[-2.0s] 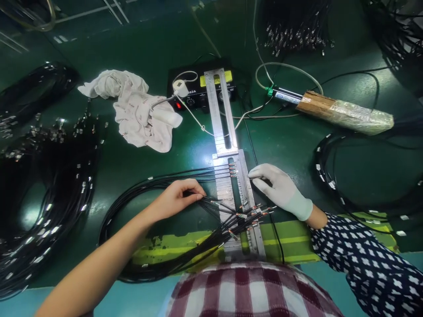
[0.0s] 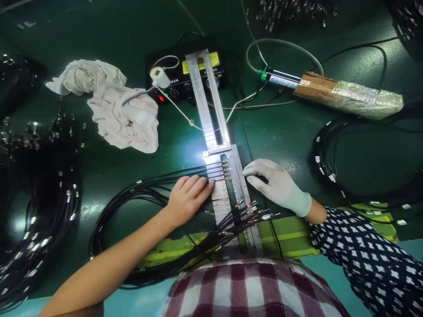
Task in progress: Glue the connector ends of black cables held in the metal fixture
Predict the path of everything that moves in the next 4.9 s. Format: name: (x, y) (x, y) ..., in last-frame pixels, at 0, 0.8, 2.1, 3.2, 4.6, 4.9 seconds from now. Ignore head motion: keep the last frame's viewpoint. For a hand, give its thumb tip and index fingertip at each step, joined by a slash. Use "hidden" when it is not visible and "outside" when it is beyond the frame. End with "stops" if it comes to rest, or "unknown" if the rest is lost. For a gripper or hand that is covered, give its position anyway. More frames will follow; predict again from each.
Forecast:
looped bundle of black cables: (140, 188) (138, 191) (137, 192) (135, 195) stops
left hand: (203, 190)/(215, 183) (204, 201)/(211, 197) (209, 196)/(220, 184) (217, 192)/(223, 189) (217, 222)/(222, 210) (204, 208)/(210, 206)
right hand: (248, 176)/(242, 177) (250, 181)/(244, 182) (250, 184)/(242, 184) (259, 187)/(252, 189) stops

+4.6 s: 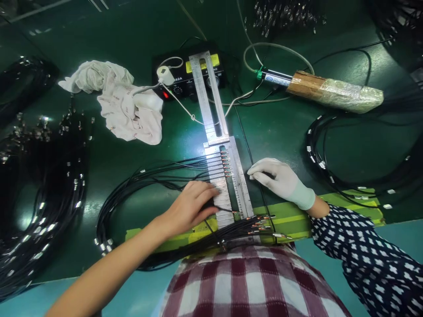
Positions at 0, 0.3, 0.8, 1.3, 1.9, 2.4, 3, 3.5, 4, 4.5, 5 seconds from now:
looped bundle of black cables: (144, 177) (142, 177) (144, 173) (146, 174) (142, 176) (145, 175) (146, 173) (147, 173) (146, 174) (120, 185) (120, 185)
slotted metal fixture: (219, 148) (219, 148) (219, 148) (219, 148) (219, 148) (219, 148) (219, 148) (219, 148) (219, 148) (225, 153) (226, 138)
left hand: (216, 205)/(221, 194) (204, 192)/(209, 190) (203, 187)/(217, 180) (201, 191)/(215, 182) (207, 194)/(210, 195) (195, 196)/(214, 186) (202, 190)/(216, 185) (203, 193)/(216, 187) (213, 194)/(226, 184) (211, 133)/(207, 140) (217, 116)/(214, 120)
right hand: (254, 173)/(248, 176) (254, 173)/(248, 175) (254, 173)/(248, 175) (253, 173)/(248, 175) (253, 173)/(248, 176) (253, 173)/(248, 175) (253, 173)/(248, 175) (253, 173)/(248, 175) (253, 172)/(248, 174) (233, 176)/(232, 164) (241, 155)/(236, 152)

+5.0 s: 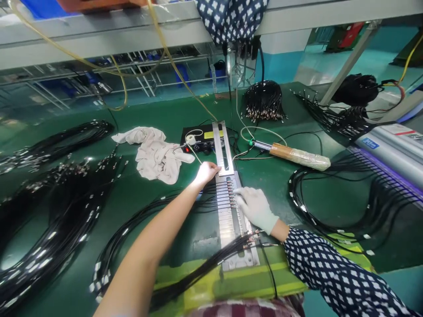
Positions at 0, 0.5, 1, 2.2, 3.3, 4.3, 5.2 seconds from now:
looped bundle of black cables: (151, 208) (154, 206) (159, 186) (167, 184) (170, 184) (178, 183) (175, 185)
left hand: (221, 167)/(218, 169) (190, 268)/(191, 265) (171, 238)/(171, 242) (211, 220)/(216, 218) (209, 224)/(218, 216) (220, 219)/(228, 215) (224, 220)/(234, 215)
right hand: (238, 197)/(235, 194) (241, 196)/(236, 194) (244, 200)/(240, 198) (248, 201)/(242, 200) stops

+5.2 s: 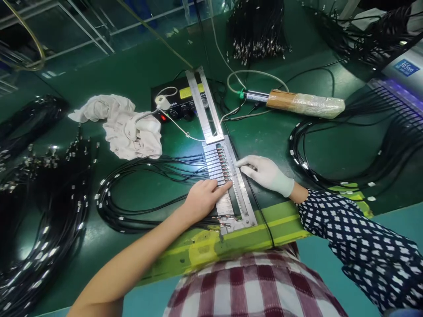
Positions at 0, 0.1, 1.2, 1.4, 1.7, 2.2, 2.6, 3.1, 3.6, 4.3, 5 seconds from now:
looped bundle of black cables: (149, 164) (148, 165) (149, 165) (150, 163) (152, 161) (154, 161) (151, 163) (151, 164) (158, 161) (157, 161) (152, 162)
left hand: (219, 189)/(229, 182) (219, 191)/(229, 183) (214, 193)/(216, 194) (215, 191)/(218, 192) (216, 193)/(222, 191) (213, 197)/(225, 187) (218, 213)/(221, 203) (211, 203)/(218, 199) (221, 197)/(229, 191) (216, 203)/(225, 193) (216, 203)/(222, 199)
right hand: (243, 167)/(236, 167) (244, 169)/(237, 168) (246, 173)/(239, 173) (246, 172)/(239, 173) (246, 172)/(239, 173) (247, 172)/(239, 173) (246, 172)/(239, 173) (245, 172)/(239, 173) (246, 172)/(239, 173) (239, 185)/(233, 169) (241, 183)/(235, 172)

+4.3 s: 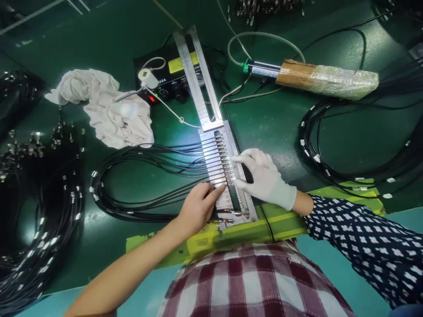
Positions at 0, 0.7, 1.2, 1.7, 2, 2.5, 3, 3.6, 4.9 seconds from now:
left hand: (214, 198)/(224, 188) (213, 198)/(220, 194) (212, 199)/(226, 190) (214, 203)/(227, 191) (210, 205)/(222, 192) (232, 216)/(235, 212) (212, 215)/(215, 206) (209, 204)/(214, 195) (211, 211)/(216, 209)
right hand: (239, 178)/(233, 161) (242, 177)/(235, 165) (242, 175)/(235, 166) (242, 175)/(235, 166) (242, 174)/(235, 165) (243, 176)/(236, 167) (242, 174)/(235, 167) (243, 175)/(236, 167) (244, 179)/(237, 173)

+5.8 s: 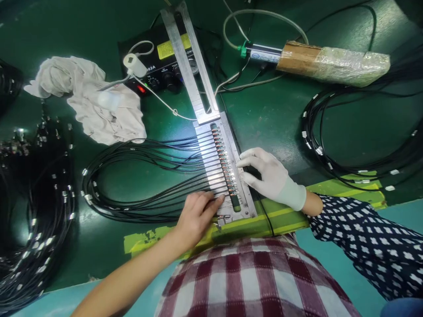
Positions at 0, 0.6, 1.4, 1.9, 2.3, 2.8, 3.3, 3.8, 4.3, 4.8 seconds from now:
looped bundle of black cables: (136, 150) (133, 151) (136, 149) (137, 148) (135, 151) (134, 154) (134, 153) (136, 151) (118, 162) (118, 162)
glue syringe with cardboard-wrapped handle: (315, 62) (315, 62) (315, 62) (315, 62) (315, 62) (315, 62) (315, 62) (315, 62) (319, 62) (334, 39)
left hand: (212, 208)/(224, 196) (206, 219)/(209, 216) (211, 211)/(222, 203) (207, 211)/(219, 202) (200, 221)/(207, 212) (198, 220)/(208, 213) (215, 216)/(228, 206) (212, 221)/(227, 207) unknown
right hand: (244, 172)/(237, 168) (247, 178)/(239, 172) (247, 177)/(239, 172) (246, 175)/(240, 171) (246, 174)/(239, 171) (246, 175)/(238, 171) (246, 174)/(239, 172) (245, 174)/(240, 173) (277, 74)/(282, 37) outside

